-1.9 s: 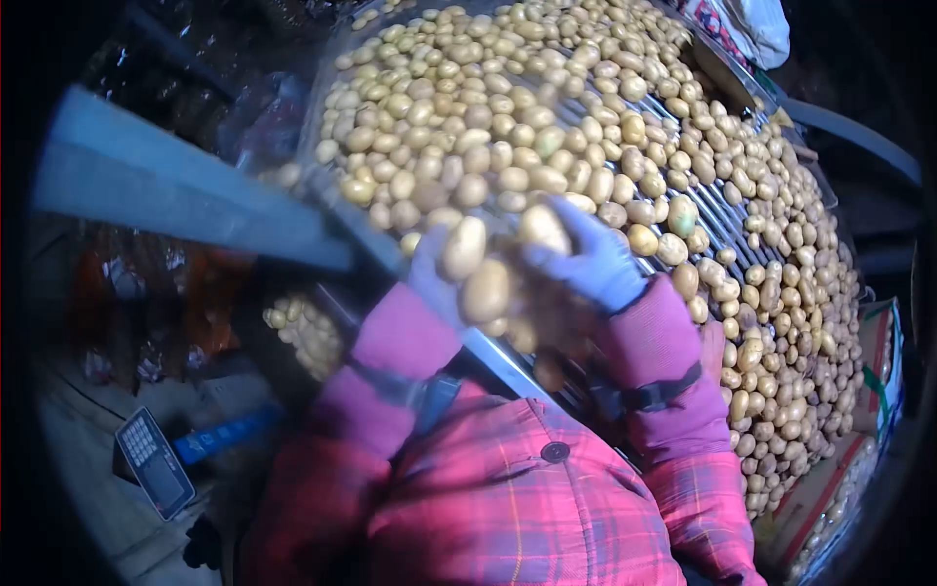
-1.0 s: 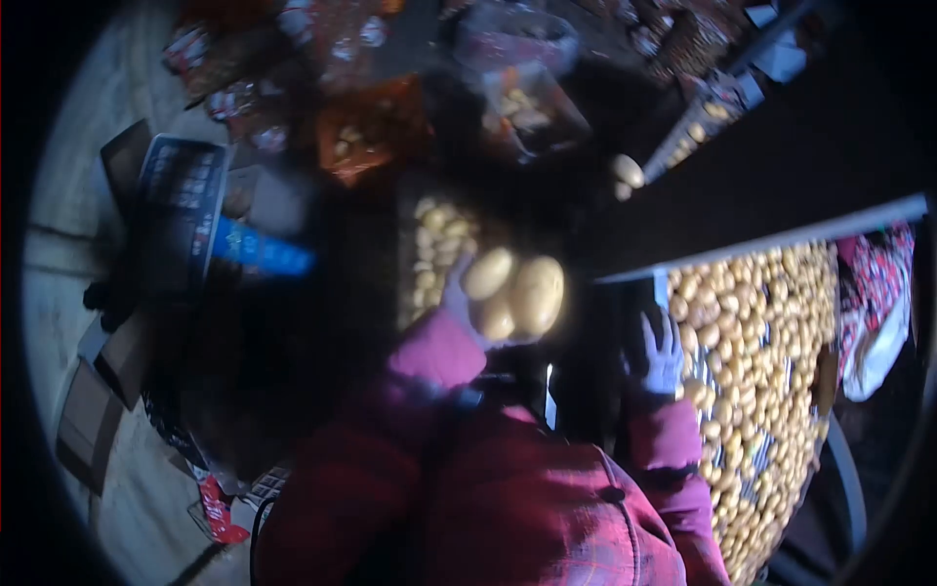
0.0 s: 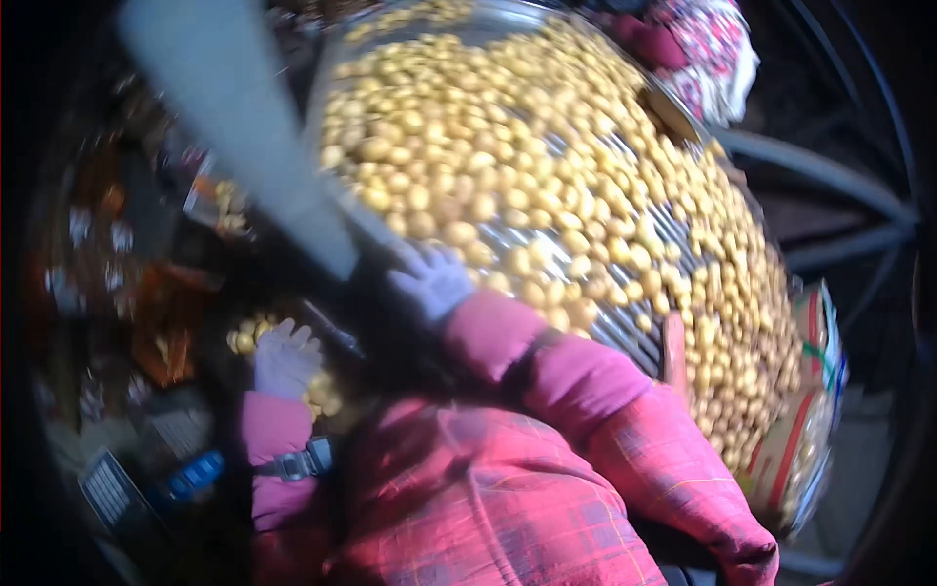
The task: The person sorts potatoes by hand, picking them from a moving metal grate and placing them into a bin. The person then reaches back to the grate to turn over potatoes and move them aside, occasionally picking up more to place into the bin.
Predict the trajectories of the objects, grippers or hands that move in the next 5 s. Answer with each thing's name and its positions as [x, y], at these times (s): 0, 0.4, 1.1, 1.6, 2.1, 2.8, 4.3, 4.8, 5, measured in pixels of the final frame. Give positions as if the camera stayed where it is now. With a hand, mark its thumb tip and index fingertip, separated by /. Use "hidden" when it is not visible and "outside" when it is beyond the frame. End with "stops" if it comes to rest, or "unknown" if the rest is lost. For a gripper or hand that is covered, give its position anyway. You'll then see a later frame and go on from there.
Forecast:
folded red pad: [674, 352] [661, 331] [700, 331] [731, 405] [673, 373] [693, 405] [723, 442] stops
handful of brownish potatoes: hidden hidden hidden hidden hidden hidden [649, 406] [649, 377] [647, 360]
left hand: [263, 331]/[286, 320] [501, 298]/[497, 284] [595, 350]/[609, 316] [619, 396]/[644, 377] [608, 394]/[625, 381] [601, 380]/[607, 370] [662, 414]/[669, 384] [657, 337]/[672, 364] [654, 320]/[670, 342]
right hand: [408, 302]/[389, 272] [661, 341]/[684, 319] [714, 358]/[718, 342] [729, 420]/[744, 408] [676, 412]/[692, 392] [701, 424]/[707, 415] [706, 404]/[707, 389] [684, 394]/[688, 379] [696, 381]/[691, 360]

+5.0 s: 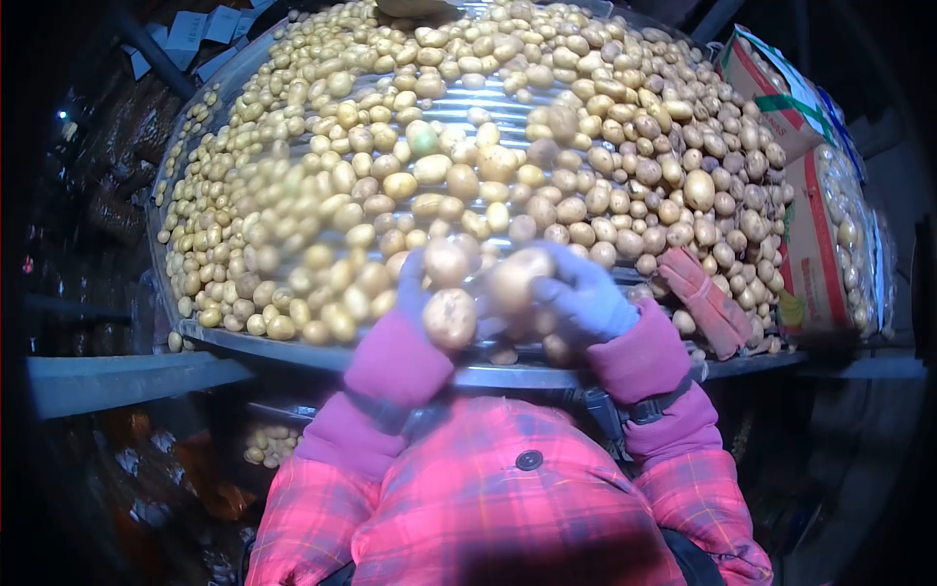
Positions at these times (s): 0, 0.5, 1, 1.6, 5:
handful of brownish potatoes: [449, 293] [396, 338] [376, 355] [388, 349] [188, 517]
oval yellow potato: hidden hidden [548, 115] [527, 140] hidden
left hand: [417, 247]/[479, 247] [338, 318]/[387, 293] [316, 325]/[367, 301] [327, 325]/[380, 294] [206, 521]/[211, 502]
right hand: [542, 275]/[535, 243] [474, 173]/[487, 145] [532, 124]/[547, 100] [541, 114]/[483, 124] [255, 428]/[262, 430]

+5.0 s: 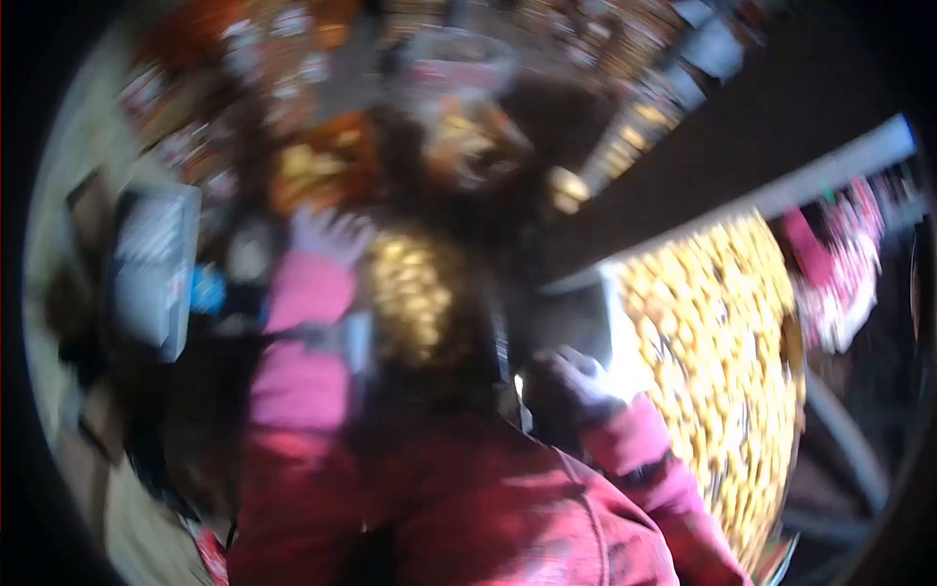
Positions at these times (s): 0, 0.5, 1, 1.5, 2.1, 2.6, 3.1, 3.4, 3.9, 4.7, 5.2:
handful of yellow and brown potatoes: hidden hidden hidden hidden hidden hidden hidden hidden hidden [676, 335] [669, 362]
left hand: [316, 207]/[339, 208] [617, 383]/[622, 372] [644, 427]/[666, 404] [638, 484]/[652, 475] [644, 475]/[652, 472] [652, 454]/[656, 448] [662, 409]/[664, 398] [678, 323]/[673, 303] [671, 346]/[676, 315] [678, 309]/[693, 332] [681, 333]/[679, 339]
right hand: [556, 362]/[545, 363] [663, 476]/[680, 461] [657, 467]/[676, 442] [647, 522]/[676, 500] [669, 512]/[685, 502] [699, 486]/[703, 481] [680, 419]/[687, 409] [682, 420]/[687, 411] [680, 425]/[686, 411] [716, 365]/[717, 349] [707, 329]/[709, 318]

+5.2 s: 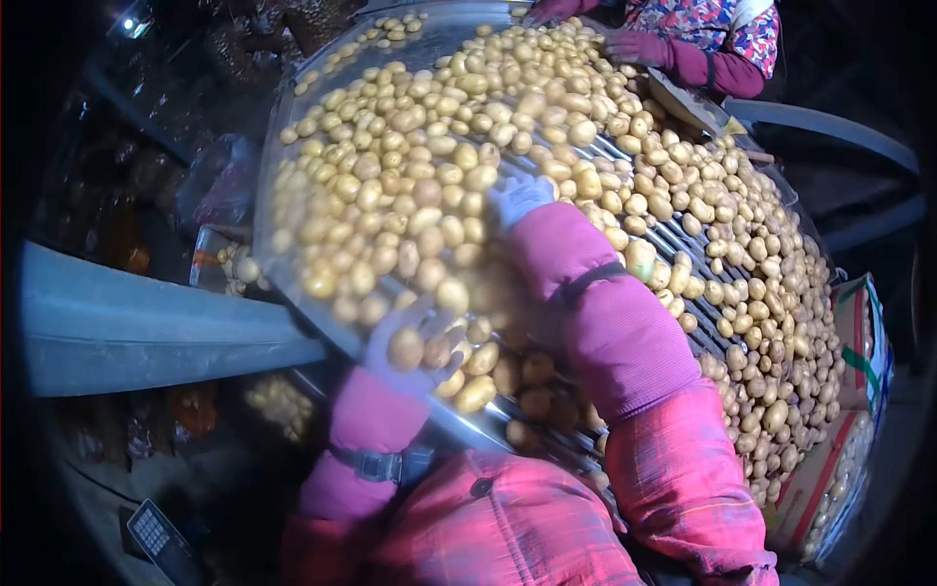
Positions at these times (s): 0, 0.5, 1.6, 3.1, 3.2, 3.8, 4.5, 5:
handful of yellow and brown potatoes: [420, 349] [446, 368] [499, 368] [310, 503] [295, 522] [241, 453] [292, 479] [251, 467]
large green-tinged potato: [640, 259] [640, 259] [519, 315] [406, 409] [413, 405] [464, 382] [454, 387] [463, 386]
left hand: [390, 316]/[425, 300] [423, 336]/[452, 312] [457, 345]/[497, 312] [277, 492]/[308, 466] [283, 522]/[290, 491] [214, 462]/[228, 430] [265, 481]/[282, 461] [226, 467]/[238, 445]
right hand: [497, 218]/[494, 201] [483, 313]/[489, 266] [588, 216]/[598, 188] [331, 455]/[331, 443] [325, 441]/[325, 444] [373, 431]/[370, 417] [357, 444]/[363, 427] [369, 431]/[373, 417]

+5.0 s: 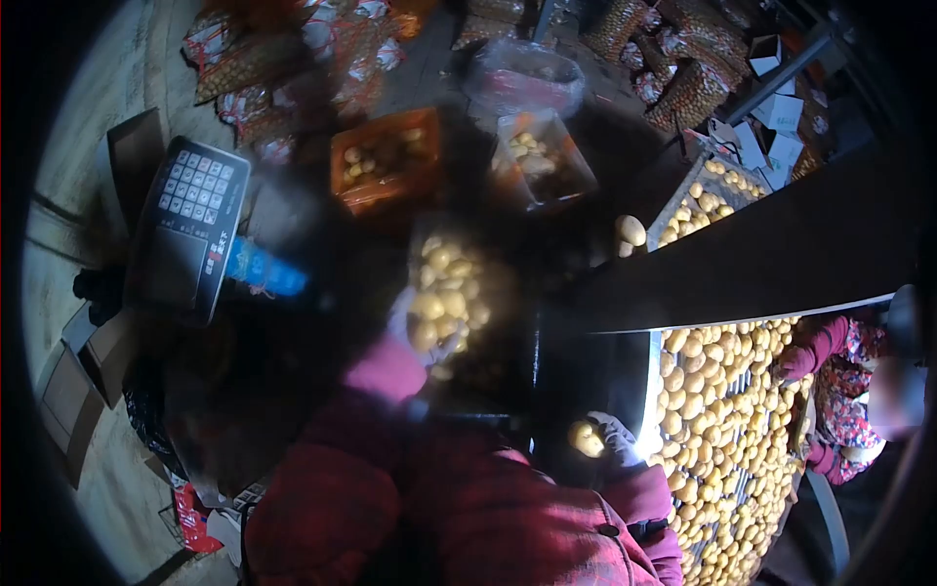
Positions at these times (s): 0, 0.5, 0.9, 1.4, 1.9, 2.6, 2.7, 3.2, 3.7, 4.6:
large green-tinged potato: [587, 438] [602, 407] [508, 328] [520, 298] hidden hidden hidden hidden hidden hidden
left hand: [411, 286]/[446, 287] [529, 264]/[551, 276] [498, 304]/[519, 298] [504, 267]/[517, 267] [591, 333]/[601, 344] [643, 525]/[676, 514] [646, 518]/[680, 506] [639, 536]/[665, 529] [655, 533]/[674, 528] [674, 509]/[673, 500]
right hand: [604, 427]/[590, 414] [617, 407]/[609, 384] [645, 388]/[664, 362] [634, 405]/[657, 373] [634, 408]/[663, 380] [632, 566]/[664, 554] [640, 558]/[670, 545] outside/[670, 585] [683, 566]/[695, 558] [725, 509]/[728, 506]

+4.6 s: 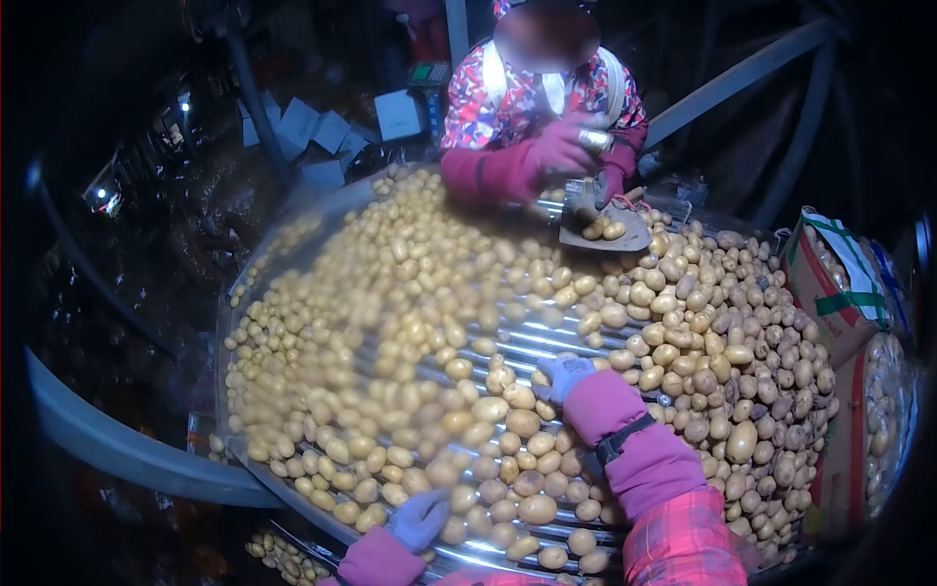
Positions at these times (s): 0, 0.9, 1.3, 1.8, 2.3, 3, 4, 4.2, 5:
handful of yellow potatoes: hidden [410, 516] [413, 518] [406, 509] [377, 484] [375, 488] [372, 489] [311, 526] hidden
left hand: [445, 506]/[447, 494] [442, 522]/[427, 506] [435, 522]/[435, 508] [408, 501]/[430, 482] [364, 475]/[385, 452] [345, 465]/[379, 456] [364, 483]/[373, 462] [309, 501]/[326, 480] [266, 578]/[279, 565]
right hand: [534, 390]/[544, 373] [519, 423]/[512, 400] [508, 415]/[503, 395] [470, 408]/[466, 386] [434, 412]/[434, 392] [417, 443]/[420, 421] [348, 520]/[339, 480] [301, 549]/[281, 503] [332, 546]/[329, 517]

